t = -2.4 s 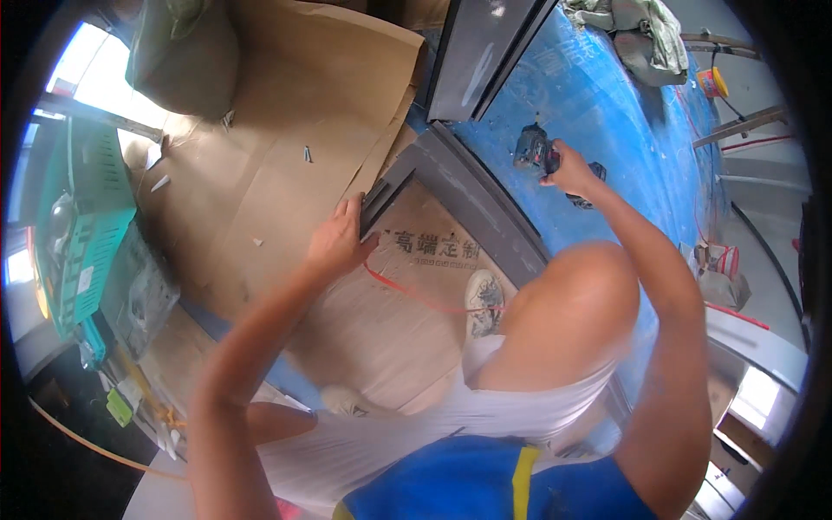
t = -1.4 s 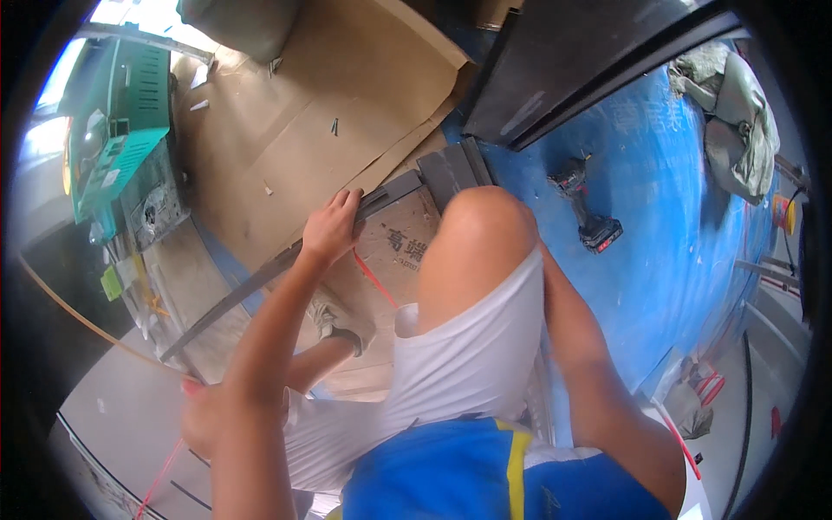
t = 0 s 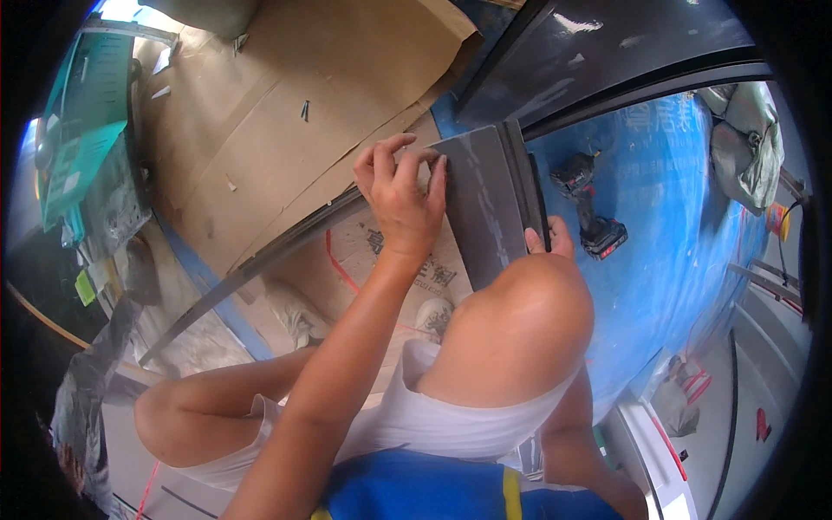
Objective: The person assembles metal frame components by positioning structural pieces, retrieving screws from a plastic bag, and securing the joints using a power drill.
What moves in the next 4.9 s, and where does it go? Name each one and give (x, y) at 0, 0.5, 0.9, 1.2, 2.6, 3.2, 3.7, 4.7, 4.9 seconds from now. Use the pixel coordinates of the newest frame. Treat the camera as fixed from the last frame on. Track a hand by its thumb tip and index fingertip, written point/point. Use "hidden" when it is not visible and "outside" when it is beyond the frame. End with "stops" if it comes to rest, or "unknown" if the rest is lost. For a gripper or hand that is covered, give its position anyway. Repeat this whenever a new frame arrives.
long narrow gray metal frame bar: (286, 244) (289, 241) (291, 238) (294, 236) (287, 242) (247, 278) (237, 253) (265, 237) (272, 233)
wide gray metal frame jamb: (497, 221) (491, 222) (493, 221) (495, 222) (489, 222) (495, 217) (485, 203) (474, 212) (478, 206)
left hand: (442, 164)/(437, 155) (450, 152)/(450, 141) (448, 145)/(444, 139) (452, 163)/(451, 154) (449, 167)/(448, 154) (463, 164)/(456, 145) (432, 172)/(429, 164) (395, 207)/(391, 182) (366, 189)/(360, 157)
right hand: (529, 230)/(536, 226) (519, 233)/(529, 226) (522, 234)/(531, 227) (521, 233)/(531, 228) (514, 236)/(526, 230) (489, 278)/(508, 254) (508, 217)/(520, 211) (511, 222)/(529, 222) (496, 225)/(513, 223)

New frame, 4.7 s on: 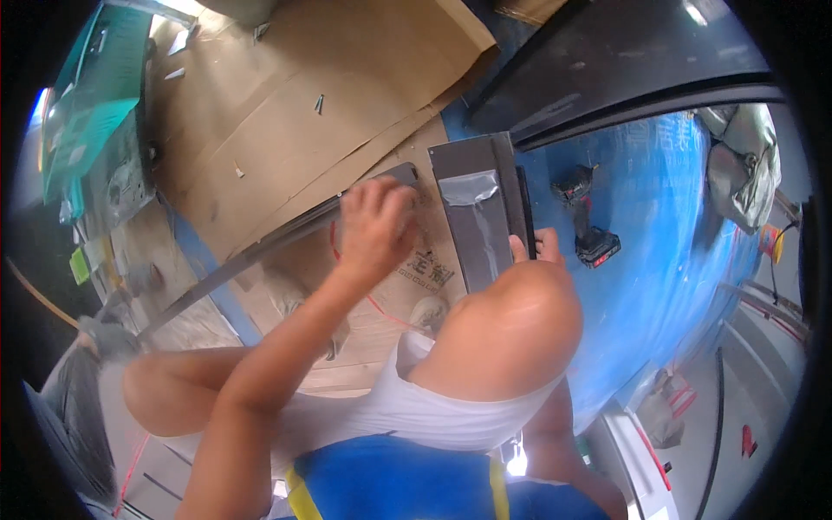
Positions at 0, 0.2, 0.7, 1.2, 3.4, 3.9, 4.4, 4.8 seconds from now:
long narrow gray metal frame bar: (279, 239) (285, 235) (282, 234) (284, 243) (250, 250) (342, 225) (312, 245) (254, 265)
wide gray metal frame jamb: (484, 227) (487, 221) (468, 232) (455, 243) (469, 343) (463, 257) (466, 265) (468, 227)
left hand: (410, 219)/(409, 194) (381, 198)/(378, 167) (378, 196)/(379, 167) (391, 197)/(401, 168) (357, 160)/(367, 146) (421, 208)/(444, 162) (323, 272)/(336, 218) (206, 270)/(192, 297)
right hand: (517, 239)/(534, 241) (503, 241)/(519, 241) (487, 281)/(500, 275) (462, 292)/(465, 270) (479, 374)/(482, 347) (463, 281)/(482, 237) (427, 220)/(443, 171) (462, 196)/(459, 168)

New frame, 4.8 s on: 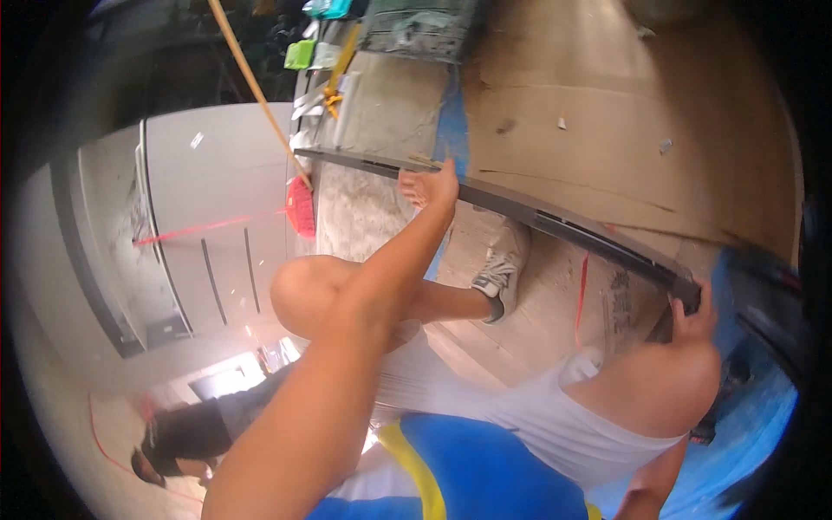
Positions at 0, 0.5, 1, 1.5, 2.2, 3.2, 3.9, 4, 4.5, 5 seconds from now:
long narrow gray metal frame bar: (501, 201) (485, 197) (481, 167) (483, 193) (559, 221) (566, 228) (568, 226) (569, 226) (546, 216) (543, 215)
wide gray metal frame jamb: (666, 325) (661, 321) (660, 320) (655, 327) (650, 340) (659, 323) (654, 337) (653, 338) (658, 341) (668, 325)
left hand: (440, 163)/(406, 172) (424, 169)/(420, 167) (419, 133)/(416, 133) (423, 163)/(412, 167) (637, 269)/(671, 244) (643, 277)/(671, 266) (659, 287)/(684, 274) (661, 290)/(684, 276) (686, 304)/(685, 283) (684, 302)/(687, 280)
right hand: (680, 300)/(695, 279) (678, 291)/(691, 268) (677, 291)/(690, 268) (677, 293)/(689, 270) (665, 304)/(693, 276) (657, 311)/(687, 282) (663, 316)/(686, 288) (664, 318)/(684, 290) (694, 299)/(686, 289) (651, 145)/(649, 141)

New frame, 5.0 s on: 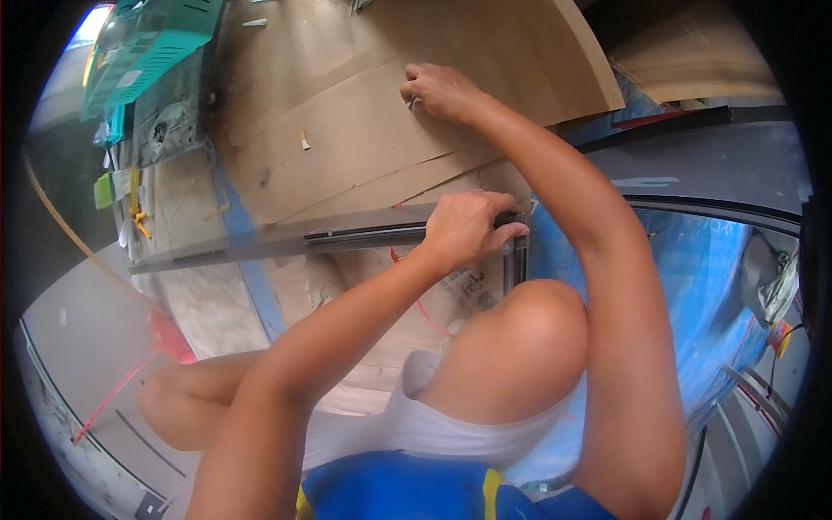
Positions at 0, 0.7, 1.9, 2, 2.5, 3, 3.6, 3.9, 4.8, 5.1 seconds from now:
black cordless drill: (630, 276) (630, 276) (630, 276) (630, 276) (630, 276) (630, 276) (630, 276) (631, 275) (595, 258) (596, 257)
long narrow gray metal frame bar: (318, 238) (366, 230) (363, 232) (362, 233) (358, 237) (338, 235) (339, 241) (351, 234) (364, 236) (365, 234)
large dark gray metal frame panel: (695, 166) (695, 166) (695, 166) (695, 166) (695, 166) (746, 175) (687, 180) stops
small metal screw: (411, 101) (547, 212) (527, 207) (526, 208) (534, 219) stops
left hand: (521, 231)/(513, 208) (507, 224)/(510, 208) stops
right hand: (416, 102)/(412, 99) (550, 206)/(543, 208) (517, 208)/(515, 227) (516, 206)/(516, 230) (545, 210)/(536, 230) (644, 190)/(646, 186) (647, 217)/(661, 204) (614, 272)/(642, 258) (580, 242)/(567, 252) (579, 245)/(568, 254)

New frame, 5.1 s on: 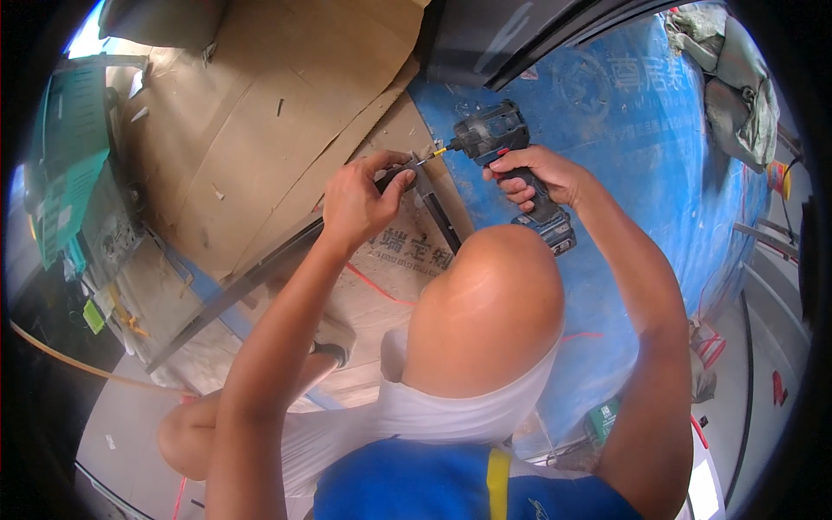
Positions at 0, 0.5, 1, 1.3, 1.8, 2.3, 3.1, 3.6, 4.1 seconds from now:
right hand: (495, 164)/(489, 179) (492, 168)/(494, 180) (491, 169)/(499, 179) (490, 170)/(502, 178) (488, 171)/(504, 179) (486, 173)/(504, 180) (481, 175)/(503, 179) stops

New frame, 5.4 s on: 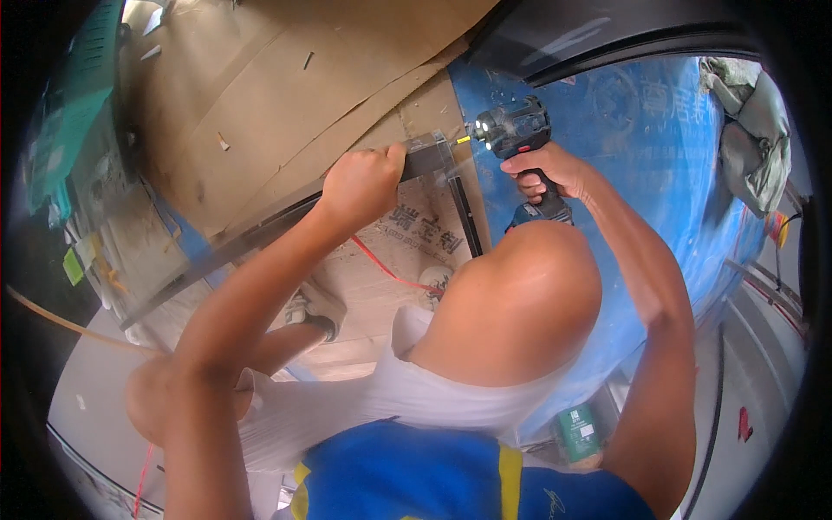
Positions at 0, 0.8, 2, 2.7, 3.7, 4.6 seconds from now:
black cordless drill: (528, 159) (525, 159) (527, 160) (533, 160) (545, 172) (543, 180)
left hand: (384, 179)/(390, 159) (386, 178)/(391, 160) (388, 175)/(396, 152) (391, 172)/(396, 154) (442, 155)/(435, 143) (305, 63)/(296, 65)
right hand: (505, 167)/(524, 172) (504, 169)/(519, 175) (501, 164)/(518, 173) (515, 163)/(516, 172) (533, 183)/(555, 159) (454, 215)/(478, 218)

